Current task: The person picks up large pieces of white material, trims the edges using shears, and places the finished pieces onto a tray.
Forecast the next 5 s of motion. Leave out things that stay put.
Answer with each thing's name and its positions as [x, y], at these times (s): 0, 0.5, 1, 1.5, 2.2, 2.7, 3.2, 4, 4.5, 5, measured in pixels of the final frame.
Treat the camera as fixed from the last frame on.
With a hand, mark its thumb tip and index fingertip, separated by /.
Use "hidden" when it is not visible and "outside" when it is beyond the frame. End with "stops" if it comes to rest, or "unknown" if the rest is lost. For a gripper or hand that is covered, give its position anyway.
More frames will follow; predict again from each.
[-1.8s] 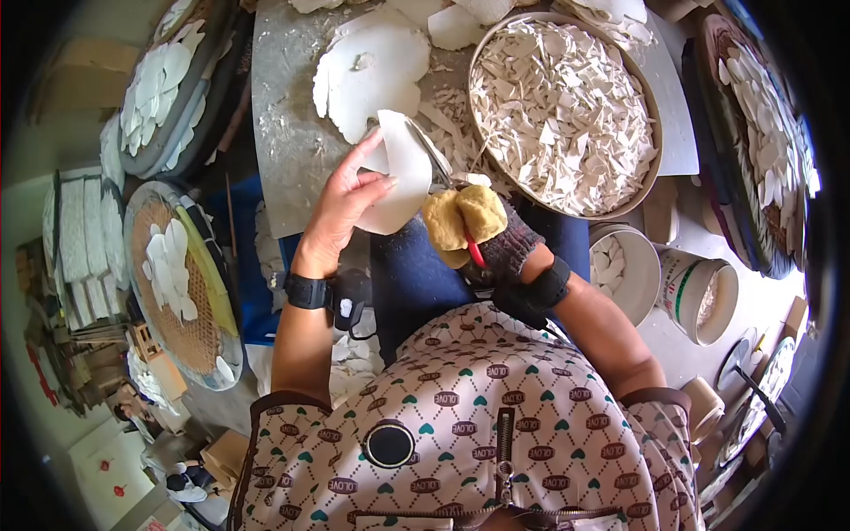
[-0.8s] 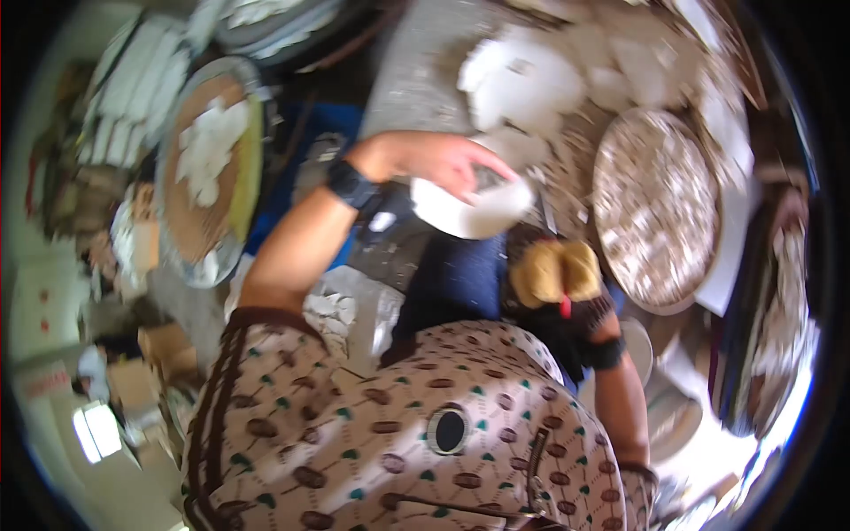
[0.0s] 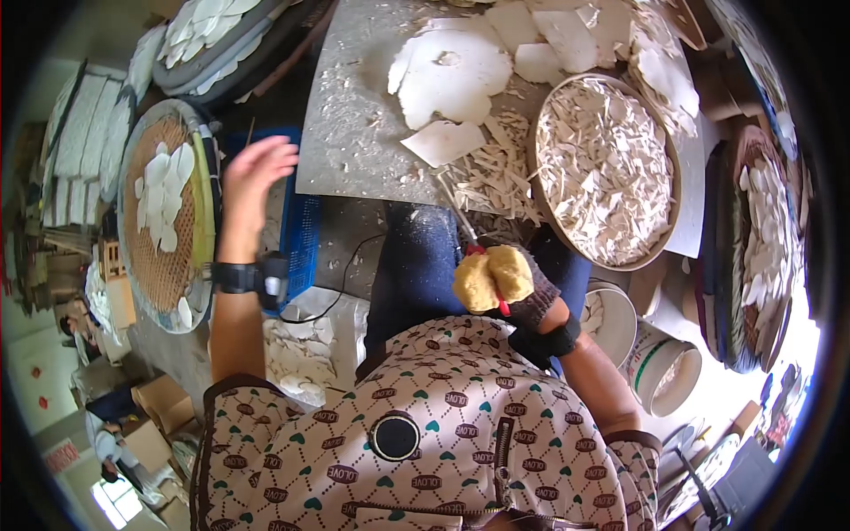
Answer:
shears with yellow padded handles: [479, 255] [483, 273] [461, 265] [476, 262] [502, 262] [508, 262] [505, 265] [540, 240] [534, 247] [535, 249]
angular white offcut: [444, 142] [427, 146] [251, 321] hidden hidden hidden hidden hidden hidden hidden
large ragged white slice: [449, 72] [449, 72] [449, 72] [449, 72] [449, 72] [449, 72] [442, 58] [434, 97] [445, 119] [459, 120]
small white chip: [448, 58] hidden hidden hidden hidden [491, 100] hidden hidden hidden hidden
left hand: [276, 151]/[280, 140] [417, 161]/[408, 153] [279, 311]/[277, 311] [290, 225]/[290, 214] [487, 99]/[446, 51] [493, 92]/[485, 75] [482, 84]/[458, 49] [406, 112]/[405, 83] [402, 106]/[410, 94] [424, 90]/[436, 84]
right hand: [477, 291]/[472, 274] [484, 293]/[472, 291] [464, 293]/[456, 291] [476, 290]/[468, 280] [502, 287]/[496, 266] [505, 284]/[497, 266] [503, 284]/[495, 266] [544, 254]/[533, 245] [529, 270]/[519, 249] [534, 271]/[524, 256]

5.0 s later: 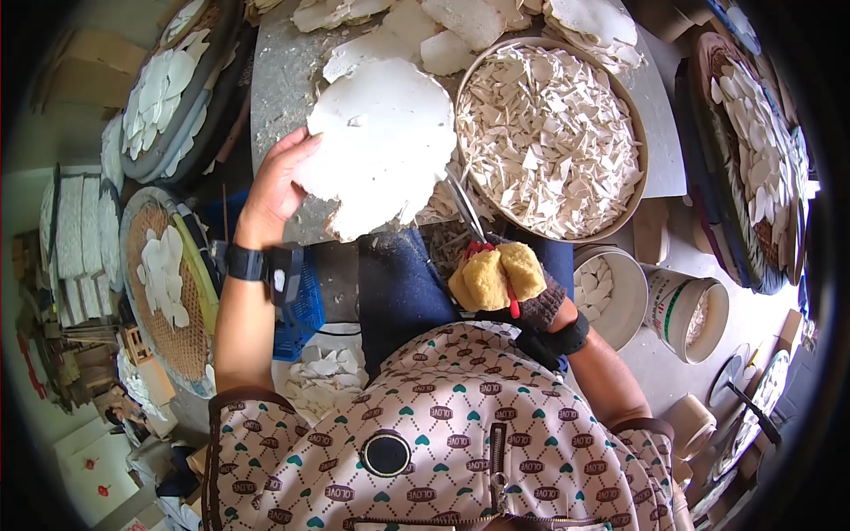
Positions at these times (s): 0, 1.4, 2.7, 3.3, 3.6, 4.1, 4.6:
shears with yellow padded handles: [485, 250] [470, 248] [475, 253] [481, 251] [481, 248] [479, 249] [497, 234]
large ragged white slice: [380, 143] [424, 112] [424, 112] [424, 112] [425, 114] [399, 134] [281, 187]
left hand: [319, 137]/[335, 123] [396, 184]/[398, 173] [310, 181]/[298, 165] [433, 125]/[386, 88] [418, 127]/[380, 107] [364, 126]/[362, 118] [286, 202]/[278, 169]
right hand: [489, 272]/[476, 260] [468, 275]/[459, 257] [475, 271]/[457, 269] [459, 261]/[448, 252] [457, 258]/[447, 247] [454, 254]/[445, 239] [458, 249]/[450, 231]

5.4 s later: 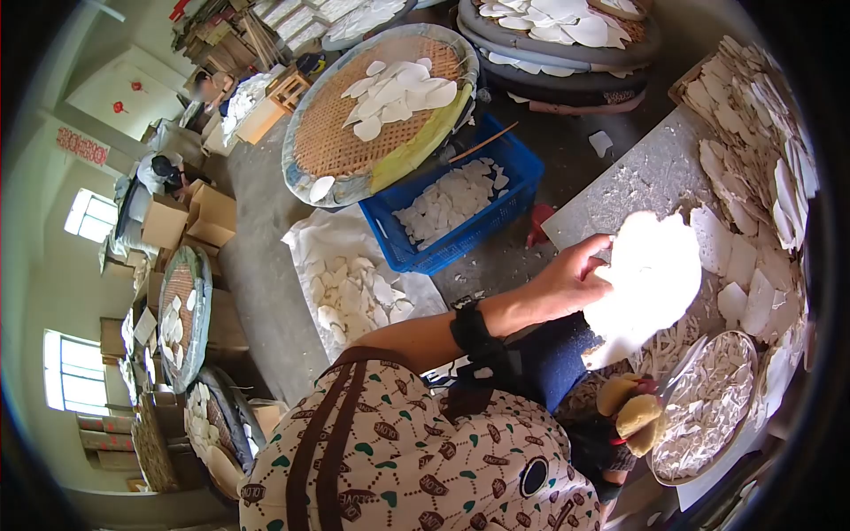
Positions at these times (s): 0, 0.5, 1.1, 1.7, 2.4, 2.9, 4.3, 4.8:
large ragged white slice: [648, 281] [648, 275] [643, 280] [643, 284] [667, 321] [673, 354] [666, 347] [701, 347]
left hand: [614, 287]/[625, 261] [607, 278]/[613, 260] [602, 294]/[609, 264] [602, 293]/[606, 262] [624, 319]/[624, 268] [631, 353]/[640, 302] [632, 334]/[638, 299] [651, 354]/[657, 290]
right hand: [638, 396]/[647, 382] [620, 405]/[624, 391] [623, 406]/[624, 394] [622, 404]/[626, 392] [637, 413]/[634, 402] [619, 406]/[630, 394] [603, 414]/[624, 395] [633, 406]/[646, 390]

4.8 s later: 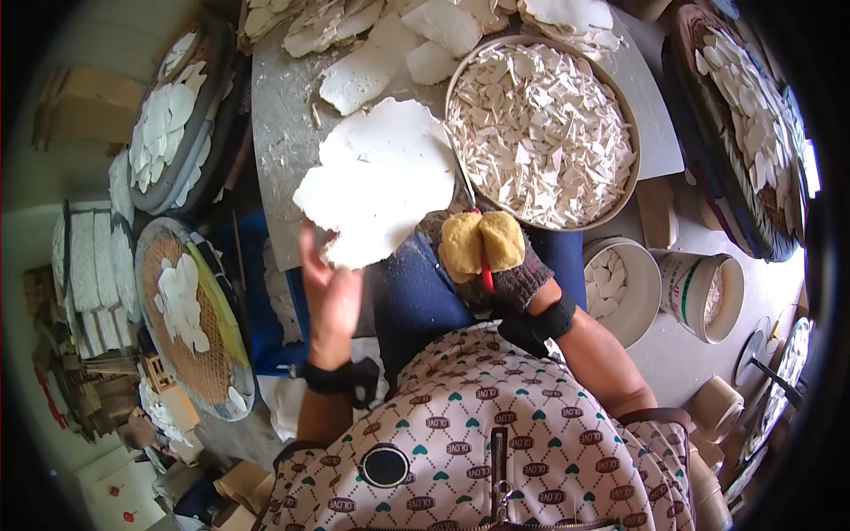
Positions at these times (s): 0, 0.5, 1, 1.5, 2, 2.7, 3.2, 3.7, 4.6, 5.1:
shears with yellow padded handles: [477, 219] [467, 214] [457, 217] [459, 217] [467, 216] [460, 220] [464, 225] [474, 226] [481, 246] [478, 241]
large ragged white slice: [379, 181] [368, 173] [348, 185] [356, 183] [363, 184] [353, 194] [360, 192] [362, 176] [380, 166] [390, 167]
left hand: [350, 265]/[315, 215] [391, 206]/[394, 193] [383, 222]/[370, 205] [402, 205]/[389, 188] [402, 212]/[394, 195] [384, 223]/[384, 209] [385, 224]/[381, 206] [373, 217]/[344, 189] [361, 197]/[340, 162] [361, 194]/[348, 157]
right hand: [457, 259]/[448, 236] [449, 268]/[450, 230] [445, 260]/[446, 231] [445, 260]/[446, 234] [447, 261]/[446, 231] [445, 262]/[435, 238] [448, 271]/[440, 244] [472, 243]/[457, 235] [476, 277]/[461, 257] [476, 275]/[462, 254]

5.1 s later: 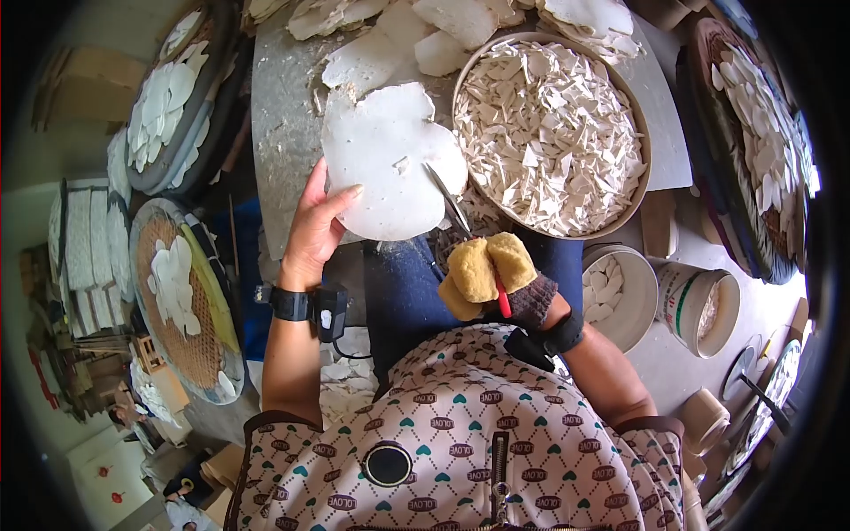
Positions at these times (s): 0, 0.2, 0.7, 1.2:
large ragged white slice: [390, 162] [394, 166] [393, 169] [404, 175]
left hand: [359, 190]/[347, 149] [355, 190]/[348, 148] [356, 189]/[349, 147] [367, 191]/[366, 150]

